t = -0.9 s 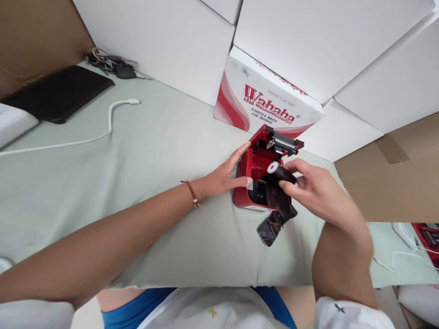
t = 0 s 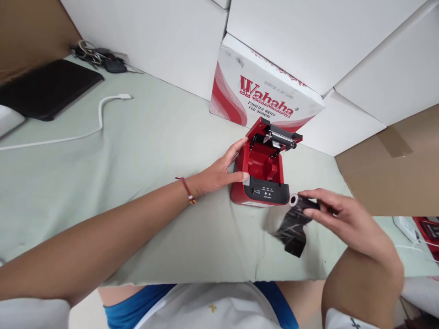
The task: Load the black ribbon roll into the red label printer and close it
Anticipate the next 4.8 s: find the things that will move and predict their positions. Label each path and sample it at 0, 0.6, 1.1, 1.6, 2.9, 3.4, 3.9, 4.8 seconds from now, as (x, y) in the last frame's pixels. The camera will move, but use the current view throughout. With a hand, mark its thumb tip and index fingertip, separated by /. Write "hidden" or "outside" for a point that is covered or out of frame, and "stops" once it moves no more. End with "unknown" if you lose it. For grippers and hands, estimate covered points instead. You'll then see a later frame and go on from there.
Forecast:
black ribbon roll: (303, 206) (265, 165) (260, 167) (261, 167) (264, 187) (266, 182) (264, 169) (276, 216)
left hand: (250, 177)/(250, 137) (252, 177)/(252, 137) (251, 177)/(251, 138) (251, 177)/(249, 136) (251, 179)/(258, 175) (251, 180)/(247, 133) (250, 179)/(248, 137) (249, 177)/(248, 137)
right hand: (302, 207)/(293, 197) (262, 161)/(260, 154) (266, 170)/(258, 160) (268, 211)/(259, 196) (270, 214)/(260, 202) (273, 213)/(263, 204) (267, 170)/(259, 163) (303, 193)/(300, 189)

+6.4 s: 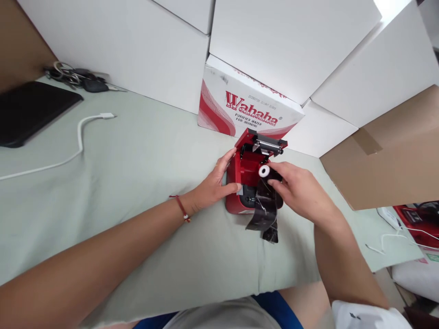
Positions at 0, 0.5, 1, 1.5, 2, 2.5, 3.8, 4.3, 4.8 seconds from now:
red label printer with black lid: (253, 176) (250, 175) (253, 177) (259, 175) (263, 180) (258, 181) (250, 175) (255, 175) (255, 176)
black ribbon roll: (271, 233) (271, 233) (271, 233) (271, 233) (271, 233) (271, 233) (271, 233) (271, 233) (312, 189)
black ribbon roll: (270, 176) (255, 172) (253, 175) (258, 176) (262, 197) (261, 198) (270, 172) (295, 217) (297, 222)
left hand: (242, 185)/(237, 147) (243, 187)/(239, 147) (241, 185)/(237, 150) (252, 130)/(253, 123) (240, 175)/(253, 168) (244, 185)/(231, 138) (243, 185)/(239, 150) stops
right hand: (272, 179)/(262, 170) (253, 174)/(245, 165) (262, 213)/(256, 198) (269, 221)/(264, 212) (273, 220)/(264, 214) (273, 219)/(265, 211) (273, 180)/(271, 173) (287, 201)/(284, 194) (313, 195)/(307, 182)

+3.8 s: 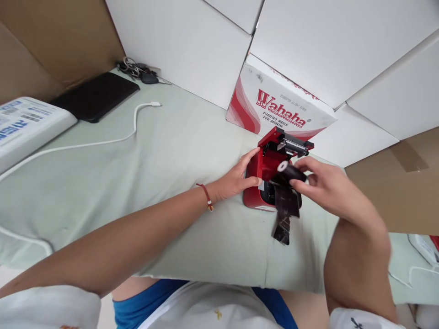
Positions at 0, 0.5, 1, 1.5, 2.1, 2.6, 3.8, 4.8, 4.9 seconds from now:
red label printer with black lid: (271, 174) (277, 175) (276, 175) (271, 175) (275, 173) (281, 174) (283, 180) (274, 174) (273, 174)
black ribbon roll: (282, 228) (282, 228) (336, 196) (275, 167) (274, 172) (280, 173) (283, 193) (275, 173) (276, 173)
black ribbon roll: (292, 174) (309, 224) (311, 229) stops
left hand: (263, 182)/(262, 148) (263, 181)/(261, 148) (264, 181)/(263, 148) (262, 181)/(262, 148) (263, 182)/(262, 148) (271, 139)/(268, 123) (265, 185)/(262, 142) (263, 185)/(261, 150) (263, 185)/(261, 150)
right hand: (293, 182)/(292, 175) (303, 207)/(300, 199) (335, 203)/(329, 190) (281, 173)/(275, 162) (275, 215)/(270, 199) (280, 218)/(274, 200) (282, 219)/(275, 203) (273, 177)/(267, 171) (275, 178)/(269, 172)

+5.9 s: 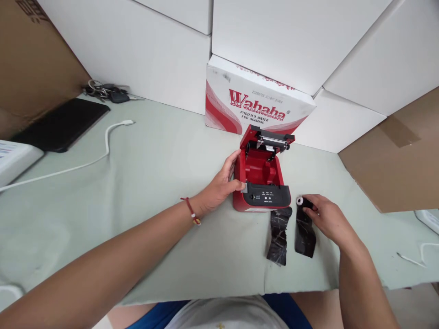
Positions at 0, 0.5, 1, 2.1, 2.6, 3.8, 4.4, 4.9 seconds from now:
black ribbon roll: (305, 210) (290, 184) (262, 172) (260, 174) (269, 197) (258, 175) (263, 174) (311, 209)
left hand: (246, 186)/(244, 151) (249, 184)/(243, 150) (246, 186)/(244, 150) (247, 162)/(241, 135) (252, 174)/(257, 178) (249, 186)/(240, 144) (249, 185)/(245, 148) (248, 184)/(245, 148)
right hand: (305, 208)/(297, 199) (287, 186)/(280, 178) (260, 172)/(250, 168) (273, 214)/(270, 201) (278, 217)/(269, 206) (283, 212)/(274, 208) (262, 177)/(258, 172) (310, 209)/(308, 204)

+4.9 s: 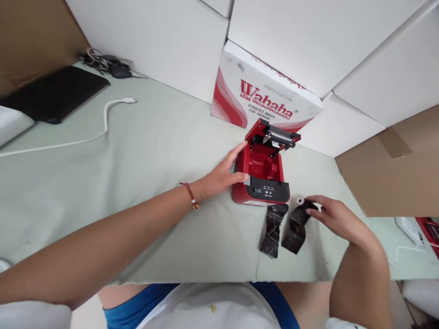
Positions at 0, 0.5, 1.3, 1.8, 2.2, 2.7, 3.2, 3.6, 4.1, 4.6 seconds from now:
black ribbon roll: (274, 225) (296, 226) (261, 168) (263, 167) (269, 166) (273, 185) (272, 185) (271, 185) (259, 171) (264, 169)
left hand: (251, 177)/(250, 141) (251, 178)/(249, 142) (251, 178)/(251, 142) (251, 177)/(249, 142) (250, 141)/(248, 120) (252, 165)/(262, 173) (249, 181)/(261, 176) (249, 180)/(243, 135) (253, 181)/(249, 136) (249, 179)/(249, 144)
right hand: (306, 208)/(304, 203) (295, 228)/(283, 219) (260, 168)/(253, 161) (272, 209)/(262, 201) (272, 210)/(264, 203) (276, 211)/(265, 204) (275, 210)/(265, 205) (275, 209)/(265, 205) (276, 208)/(265, 205) (268, 166)/(262, 161)

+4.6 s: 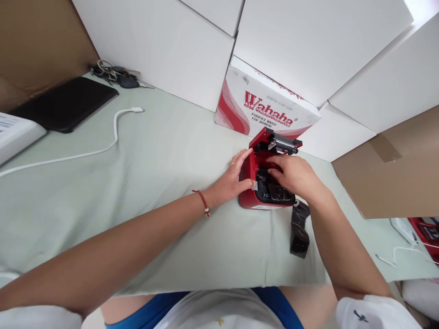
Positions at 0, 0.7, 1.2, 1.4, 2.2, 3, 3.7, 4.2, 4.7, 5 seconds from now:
black ribbon roll: (269, 174) (301, 201) (279, 223) stops
black ribbon roll: (300, 224) (300, 224) (305, 210) (315, 213) (266, 166) (298, 172) (299, 184) (302, 186) (295, 164) (272, 169)
left hand: (255, 183)/(253, 150) (253, 181)/(254, 147) (253, 181)/(253, 148) (254, 181)/(253, 148) (256, 182)/(253, 149) (255, 144)/(251, 125) (255, 175)/(259, 180) (257, 184)/(248, 141) (256, 184)/(250, 147) (254, 184)/(252, 148)
right hand: (272, 170)/(265, 165) (294, 208)/(292, 209) (301, 209)/(294, 201) (312, 216)/(305, 210) (266, 169)/(259, 167) (276, 209)/(274, 196) (280, 213)/(275, 199) (280, 212)/(278, 197) (290, 206)/(282, 200) (270, 167)/(263, 165)

